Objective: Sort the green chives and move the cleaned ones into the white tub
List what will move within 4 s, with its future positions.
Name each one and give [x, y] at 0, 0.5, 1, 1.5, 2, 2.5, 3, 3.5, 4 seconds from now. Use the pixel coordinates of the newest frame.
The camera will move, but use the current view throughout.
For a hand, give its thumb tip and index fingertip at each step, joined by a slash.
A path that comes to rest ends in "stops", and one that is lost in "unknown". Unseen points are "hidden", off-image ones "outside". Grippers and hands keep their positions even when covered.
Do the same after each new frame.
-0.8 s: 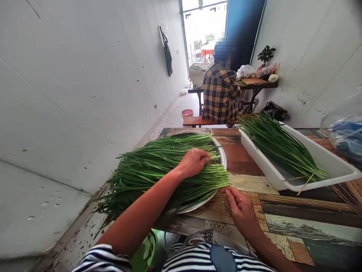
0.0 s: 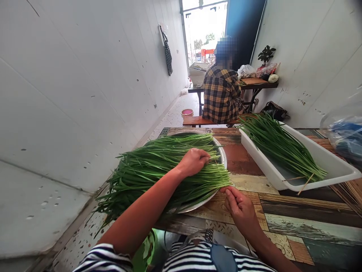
left hand: [207, 158]/[210, 163] [207, 159]/[210, 163] [207, 159]/[211, 162] [208, 160]/[212, 160] [205, 157]/[210, 158] [204, 156]/[204, 156] [206, 156]/[208, 157] [209, 159]/[212, 159] [209, 158]/[211, 158]

